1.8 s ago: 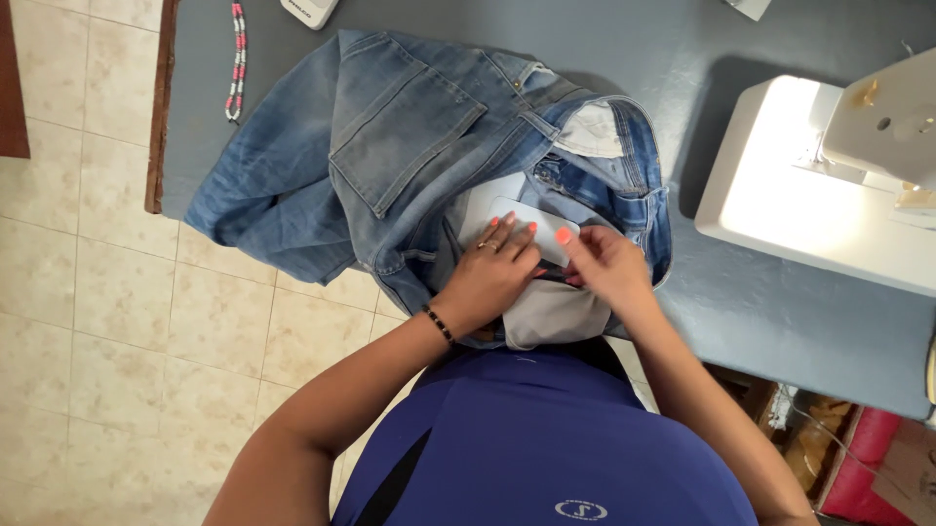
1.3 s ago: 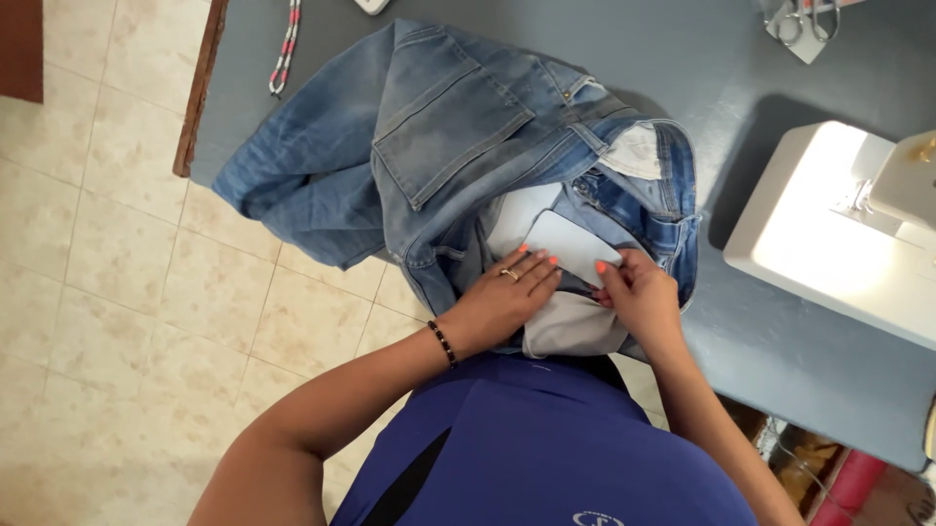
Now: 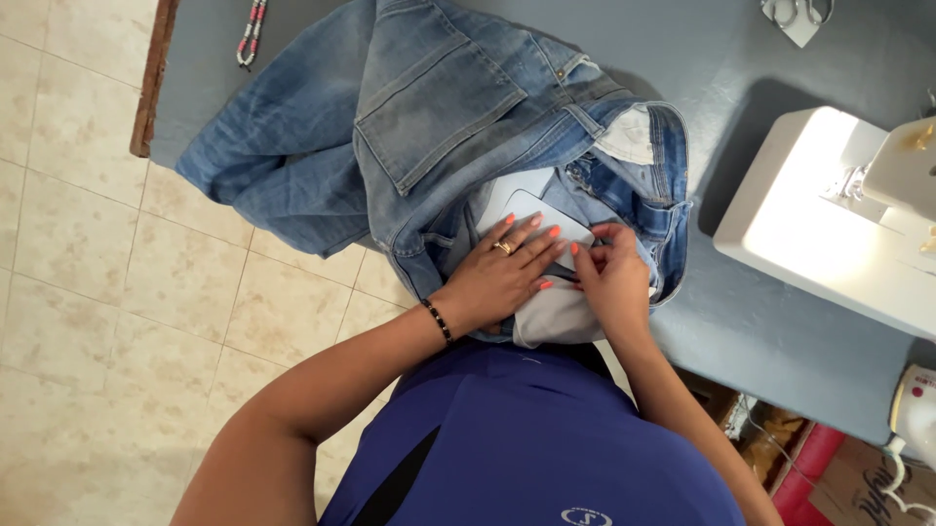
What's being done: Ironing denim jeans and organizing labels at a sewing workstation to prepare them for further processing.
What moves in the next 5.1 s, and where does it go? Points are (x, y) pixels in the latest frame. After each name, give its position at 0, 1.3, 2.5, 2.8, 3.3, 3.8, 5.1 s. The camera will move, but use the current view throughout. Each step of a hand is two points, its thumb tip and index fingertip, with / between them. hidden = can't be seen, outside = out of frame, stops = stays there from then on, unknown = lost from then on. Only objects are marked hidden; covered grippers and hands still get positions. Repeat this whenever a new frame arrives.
blue denim jeans: (446, 161) (447, 158) (480, 155) (683, 264) stops
light blue rectangular fabric patch: (548, 228) (542, 225) (563, 228) (553, 230) (538, 216) (556, 224) (612, 284)
left hand: (553, 280)/(566, 244) (546, 250)/(568, 237) (547, 271)/(580, 253) (525, 273)/(572, 253) (522, 261)/(555, 239) (508, 278)/(583, 251) (609, 321)/(650, 307)
right hand: (576, 249)/(595, 237) (572, 314)/(573, 293) (587, 289)/(585, 271) outside (830, 478)/(819, 479) (770, 412)/(774, 398) (820, 304)/(797, 287)

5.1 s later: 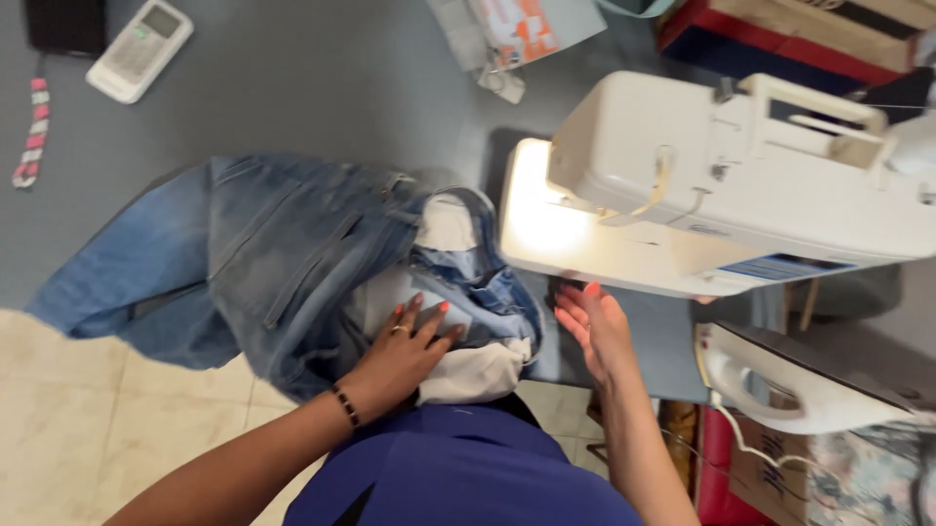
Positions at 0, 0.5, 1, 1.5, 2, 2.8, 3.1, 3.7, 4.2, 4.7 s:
blue denim jeans: (314, 278) (314, 278) (314, 278) (314, 278) (326, 281) (419, 293) (432, 283) (434, 283) (438, 290) (425, 292)
light blue rectangular fabric patch: (424, 316) (423, 315) (422, 317) (420, 310) (423, 320) (503, 324) (514, 327) (503, 320) (500, 321) (511, 322)
white sewing machine: (717, 190) (712, 188) (720, 180) (729, 162) (683, 190) stops
left hand: (432, 352)/(461, 328) (403, 356)/(462, 327) (406, 352)/(463, 325) (408, 354)/(462, 326) (436, 353)/(462, 330) (513, 354)/(526, 340) (511, 331)/(517, 325) (512, 340)/(521, 331) (517, 342)/(526, 334) (506, 349)/(529, 333)
right hand: (585, 289)/(580, 284) (612, 264)/(604, 260) (620, 259)/(606, 260) (622, 249)/(614, 247) (487, 337)/(517, 302) (534, 330)/(545, 318) (534, 339)/(534, 310) (536, 345)/(536, 314) (541, 344)/(535, 323) (762, 414)/(790, 410)

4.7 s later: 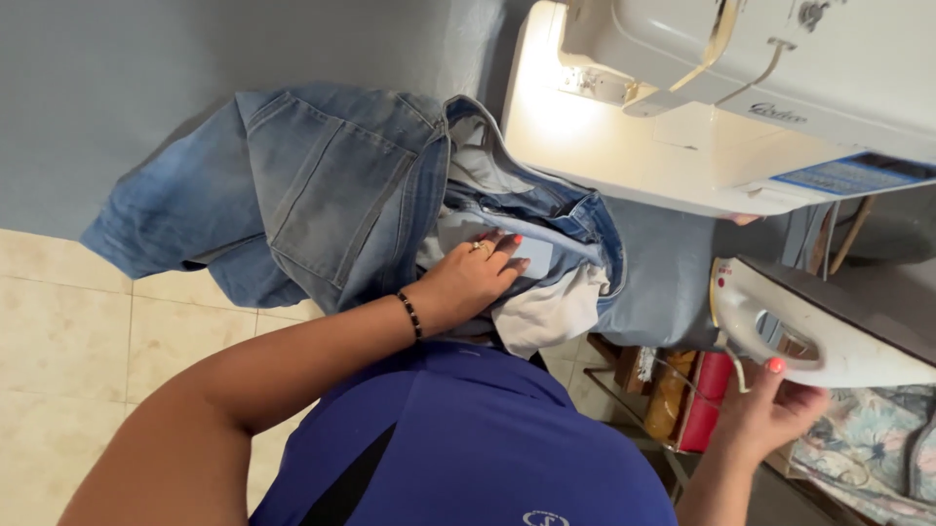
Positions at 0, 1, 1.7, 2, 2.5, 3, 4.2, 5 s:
blue denim jeans: (373, 212) (360, 209) (334, 205) (346, 200) (357, 202) (362, 209) (384, 203) (372, 192)
white clothes iron: (819, 329) (603, 307) (602, 305) (565, 279) (607, 313) (684, 417) (528, 371) (498, 308)
left hand: (498, 278)/(524, 263) (498, 273)/(495, 280) (479, 276)/(479, 287) (476, 276)/(477, 288) (488, 266)/(494, 267) (458, 254)/(503, 263) (468, 248)/(480, 259) (456, 224)/(454, 233)
right hand: (774, 368)/(807, 366) (582, 304)/(591, 269) (580, 309)/(584, 265) (547, 290)/(550, 249) (575, 322)/(586, 281) (728, 448)/(766, 406) (556, 383)/(593, 344) (514, 275)/(551, 269)

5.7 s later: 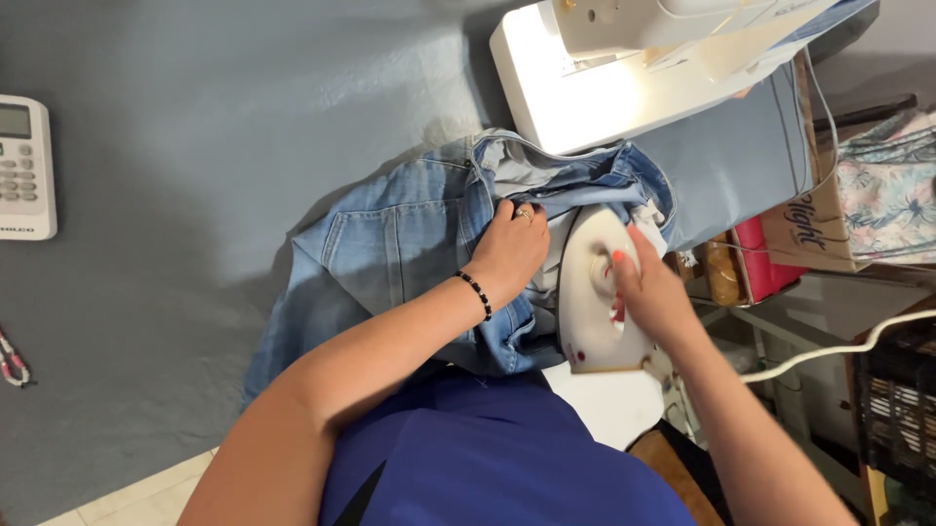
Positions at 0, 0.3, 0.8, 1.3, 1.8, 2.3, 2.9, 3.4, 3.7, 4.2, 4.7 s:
white clothes iron: (604, 292) (600, 299) (596, 290) (592, 280) (575, 271) (582, 282) (616, 286) (626, 282) (634, 301) (622, 287) (595, 287)
left hand: (514, 245)/(533, 227) (515, 241)/(527, 230) (528, 228)/(521, 241) (510, 200)/(507, 210) (510, 201)/(498, 207) (541, 253)/(542, 252) (533, 252)/(528, 244) (545, 234)/(534, 254) (544, 241)/(542, 260) (550, 239)/(539, 258) (530, 239)/(504, 256)
right hand: (614, 250)/(626, 225) (601, 263)/(614, 233) (593, 265)/(597, 230) (586, 274)/(582, 236) (573, 273)/(561, 230) (573, 287)/(567, 243) (614, 266)/(621, 234) (623, 248)/(634, 221) (634, 272)/(645, 246) (614, 260)/(623, 229) (591, 273)/(589, 238)

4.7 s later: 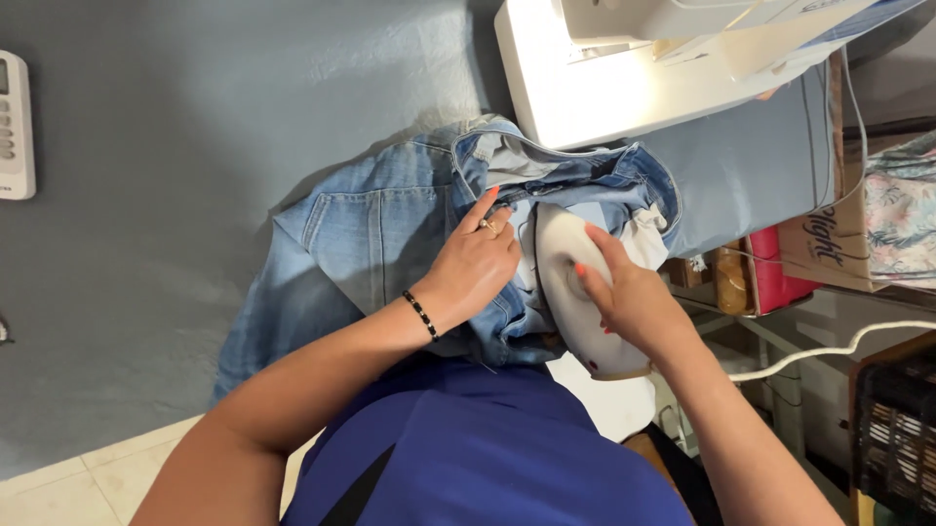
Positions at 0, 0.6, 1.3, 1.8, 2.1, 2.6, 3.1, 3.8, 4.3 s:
blue denim jeans: (436, 245) (439, 246) (447, 250) (427, 252) (426, 252) (425, 253) (441, 248) (441, 258) (446, 279)
white clothes iron: (585, 292) (589, 304) (577, 278) (619, 282) (655, 230) (629, 239) (720, 233) (606, 256) (591, 262)
left hand: (520, 236)/(491, 252) (508, 232)/(499, 237) (515, 268)/(488, 258) (518, 269)/(512, 249) (549, 292)/(538, 257) (567, 277)/(540, 254) (584, 276)/(559, 254) (554, 280)/(546, 269) (545, 307)/(535, 299)
right hand: (582, 277)/(585, 240) (581, 288)/(589, 251) (613, 231)/(630, 214) (603, 274)/(599, 235) (639, 256)/(612, 218) (614, 247)/(579, 219) (718, 238)/(676, 195) (596, 258)/(557, 230) (578, 265)/(542, 235)

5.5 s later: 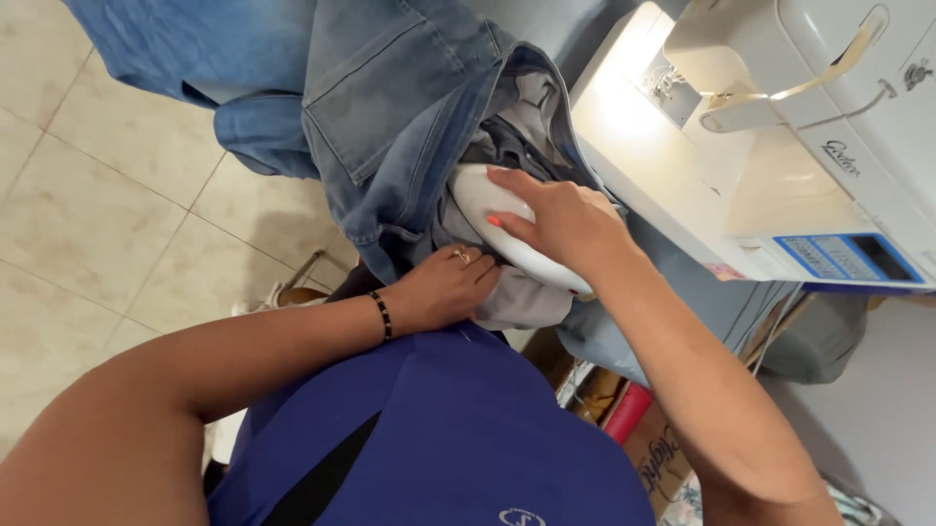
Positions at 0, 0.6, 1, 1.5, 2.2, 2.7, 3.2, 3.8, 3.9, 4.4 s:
blue denim jeans: (395, 131) (399, 139) (394, 135) (400, 137) (369, 113) (365, 99) (356, 87) (368, 88) (363, 82) (376, 76)
white clothes iron: (519, 226) (523, 225) (520, 222) (514, 220) (508, 230) (508, 222) (499, 213) (503, 216) (503, 224) (501, 196)
left hand: (489, 302)/(493, 274) (531, 316)/(540, 307) (555, 335)/(566, 332) (461, 269)/(464, 261) (429, 214)/(430, 212) (419, 199)/(426, 194) (412, 173)/(416, 179) (419, 184)/(416, 191) (412, 170)/(411, 179) (471, 221)/(479, 187)
right hand: (499, 216)/(492, 176) (502, 209)/(490, 168) (498, 205)/(487, 164) (494, 214)/(490, 172) (506, 231)/(507, 183) (505, 251)/(492, 205) (495, 229)/(496, 183) (491, 240)/(496, 191) (496, 250)/(498, 202) (484, 213)/(489, 166)

